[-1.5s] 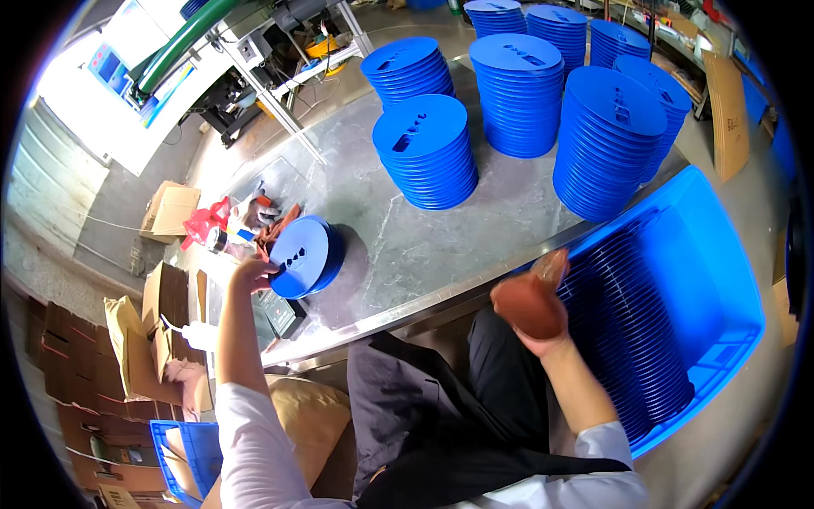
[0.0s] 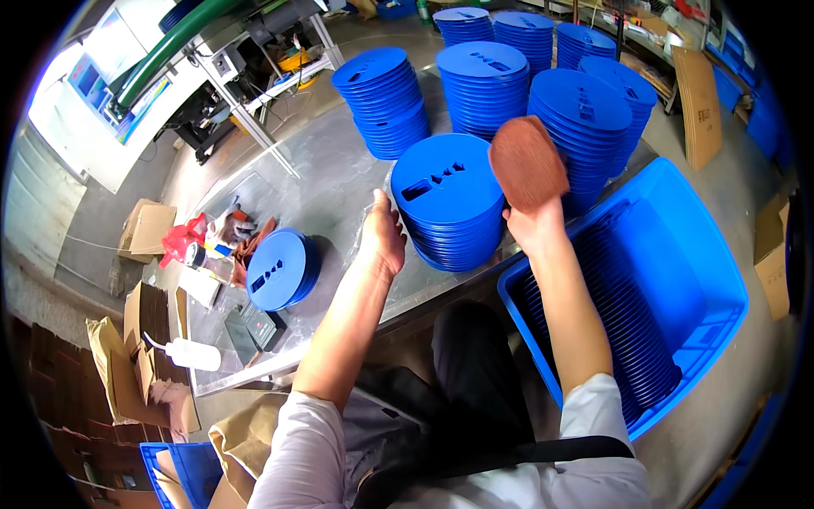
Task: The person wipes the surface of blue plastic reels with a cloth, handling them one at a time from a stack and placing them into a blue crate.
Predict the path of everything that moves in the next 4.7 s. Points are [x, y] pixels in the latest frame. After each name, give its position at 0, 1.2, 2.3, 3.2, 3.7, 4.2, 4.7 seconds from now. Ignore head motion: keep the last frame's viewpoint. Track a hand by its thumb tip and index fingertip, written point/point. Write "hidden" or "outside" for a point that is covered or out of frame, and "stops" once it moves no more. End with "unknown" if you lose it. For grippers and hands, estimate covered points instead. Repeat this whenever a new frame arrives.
reddish-brown cloth wiping pad: [528, 163] [383, 391] [304, 449] [326, 387] [290, 445] [340, 415] [309, 437]
stack of blue plastic reels: [446, 191] [315, 420] [313, 423] [301, 430] [302, 478] hidden hidden
left hand: [374, 192]/[389, 201] [315, 442]/[316, 422] [330, 455]/[321, 443] [327, 434]/[305, 420] [325, 443]/[306, 425] unknown
right hand: [543, 162]/[521, 154] [385, 383]/[373, 368] [324, 443]/[295, 427] [324, 415]/[313, 397] [306, 452]/[282, 432] [351, 420]/[332, 398] [324, 436]/[305, 421]

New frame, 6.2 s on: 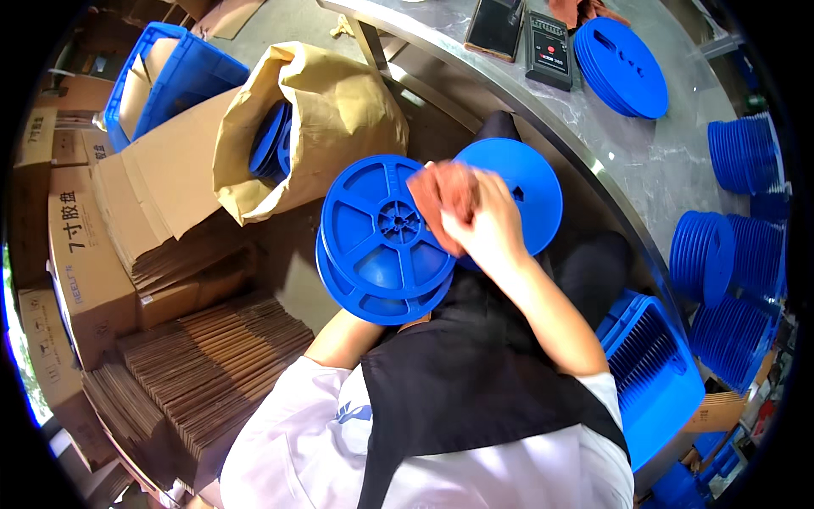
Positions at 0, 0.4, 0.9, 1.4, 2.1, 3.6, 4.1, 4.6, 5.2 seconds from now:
reddish-brown cloth wiping pad: [443, 200] [515, 190] [481, 148] [527, 201] [586, 196] [454, 214] [433, 210] [457, 239] [505, 216]
stack of blue plastic reels: [388, 238] [379, 255] [372, 257] [366, 256] [364, 262] [384, 238] [388, 255] [384, 257] [369, 266]
left hand: [451, 217]/[436, 176] [437, 227]/[424, 188] [433, 232]/[422, 193] [440, 217]/[431, 178] [435, 224]/[425, 186] [446, 209]/[434, 175] [440, 214]/[428, 177] [442, 209]/[432, 176] [430, 228]/[420, 195]
right hand: [445, 211]/[454, 177] [506, 204]/[524, 183] [484, 165]/[494, 149] [525, 197]/[535, 179] [608, 191]/[586, 163] [442, 224]/[452, 200] [428, 226]/[437, 204] [468, 249]/[470, 209] [503, 219]/[519, 195]

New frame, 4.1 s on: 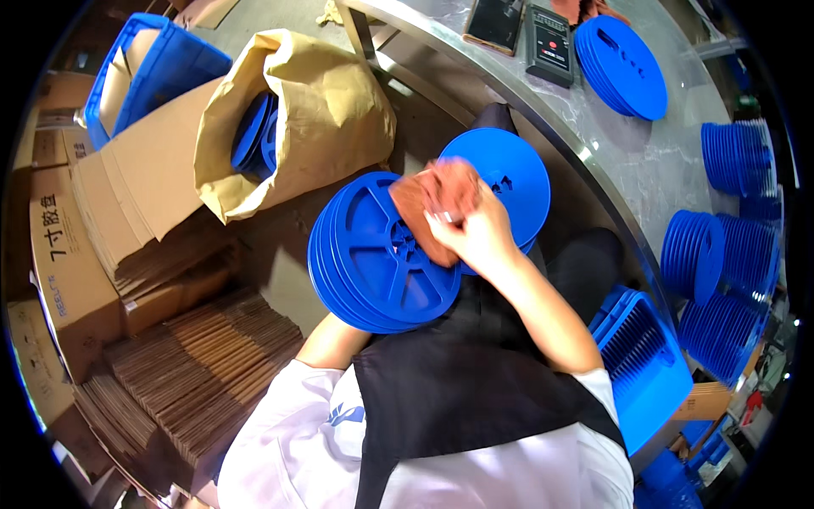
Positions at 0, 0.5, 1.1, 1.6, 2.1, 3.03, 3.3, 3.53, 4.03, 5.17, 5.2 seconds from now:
reddish-brown cloth wiping pad: [432, 206] [456, 235] [504, 213] [436, 250] [555, 177] [452, 212] [537, 197] [433, 227] [416, 173] [452, 264] [445, 279]
stack of blue plastic reels: [384, 252] [380, 253] [364, 263] [344, 255] [360, 250] [385, 244] [362, 235] [357, 241] [360, 250] [374, 238] [374, 239]
left hand: [441, 211]/[427, 171] [441, 205]/[430, 169] [429, 225]/[417, 189] [424, 219]/[413, 182] [428, 218]/[417, 182] [436, 213]/[432, 184] [432, 211]/[435, 212] [421, 227]/[420, 221] [426, 231]/[423, 222] [429, 211]/[437, 186] [428, 211]/[438, 186]
right hand: [427, 222]/[437, 200] [466, 245]/[470, 205] [501, 216]/[520, 192] [446, 249]/[440, 227] [545, 174]/[541, 169] [450, 225]/[457, 193] [531, 203]/[553, 179] [452, 240]/[468, 204] [440, 188]/[447, 159] [443, 267]/[452, 231] [440, 286]/[445, 247]

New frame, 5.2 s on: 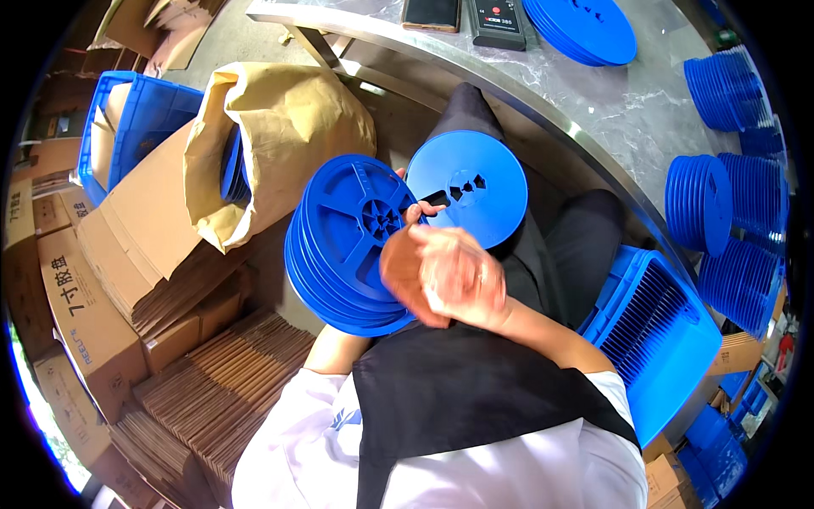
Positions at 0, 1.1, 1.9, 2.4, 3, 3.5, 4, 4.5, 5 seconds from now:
reddish-brown cloth wiping pad: [426, 274] [502, 185] [522, 177] [459, 214] [548, 212] [631, 86] [640, 52] [630, 41] [590, 181]
stack of blue plastic reels: [352, 246] [343, 263] [344, 255] [356, 218] [397, 116] outside outside outside outside
left hand: [399, 208]/[408, 181] [405, 233]/[401, 208] [403, 229]/[394, 203] [406, 202]/[411, 179] [417, 96]/[454, 86] outside outside outside outside
right hand: [423, 281]/[420, 241] [505, 192]/[514, 169] [507, 182]/[512, 169] [437, 229]/[440, 202] [546, 215]/[533, 188] [656, 110]/[636, 62] [664, 79]/[636, 36] [652, 59]/[625, 30] [596, 153]/[593, 133]

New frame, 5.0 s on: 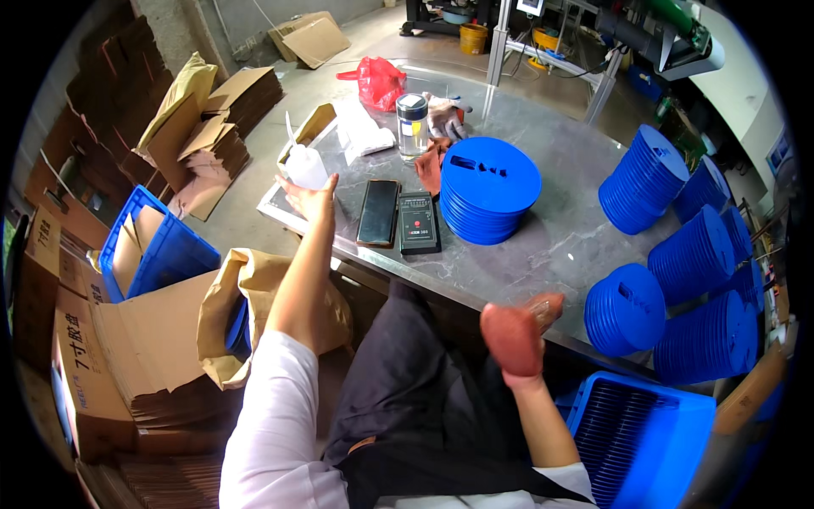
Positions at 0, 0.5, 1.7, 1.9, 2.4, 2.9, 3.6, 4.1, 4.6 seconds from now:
reddish-brown cloth wiping pad: [514, 336] [417, 321] [386, 326] [383, 327] [387, 326] [386, 327] [387, 327] [477, 395] [646, 381]
white squeeze bottle: [305, 169] [307, 313] [353, 405] [353, 391] [348, 401] [345, 378] [350, 391] [301, 195] [319, 190]
left hand: [328, 177]/[268, 177] [335, 325]/[296, 299] [363, 420]/[341, 392] [366, 406]/[342, 377] [358, 417]/[337, 388] [358, 396]/[334, 367] [362, 407]/[336, 377] [323, 203]/[286, 194] [372, 210]/[346, 187]
right hand: [516, 312]/[510, 297] [426, 314]/[415, 309] [396, 317]/[385, 312] [394, 317]/[381, 314] [399, 317]/[384, 310] [398, 318]/[383, 311] [396, 317]/[381, 312] [490, 373]/[473, 368] [653, 376]/[658, 355]

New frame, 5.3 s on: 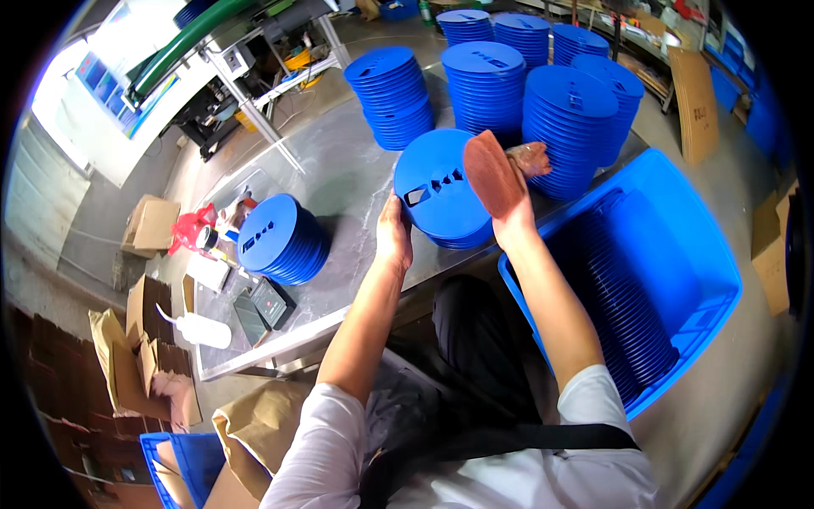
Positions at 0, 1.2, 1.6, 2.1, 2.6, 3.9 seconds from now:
reddish-brown cloth wiping pad: [497, 173] [358, 428] [320, 419] [365, 317] [352, 433] [322, 389]
stack of blue plastic reels: [445, 187] [355, 382] [348, 381] [345, 384] [334, 437] [338, 465]
left hand: [396, 196]/[403, 188] [345, 424]/[329, 412] [330, 428]/[319, 405] [338, 418]/[328, 403] [346, 405]/[331, 390] [340, 426]/[328, 412]
right hand: [511, 165]/[497, 154] [366, 412]/[346, 400] [342, 412]/[313, 397] [358, 325]/[357, 316] [365, 440]/[338, 420] [337, 393]/[323, 379]

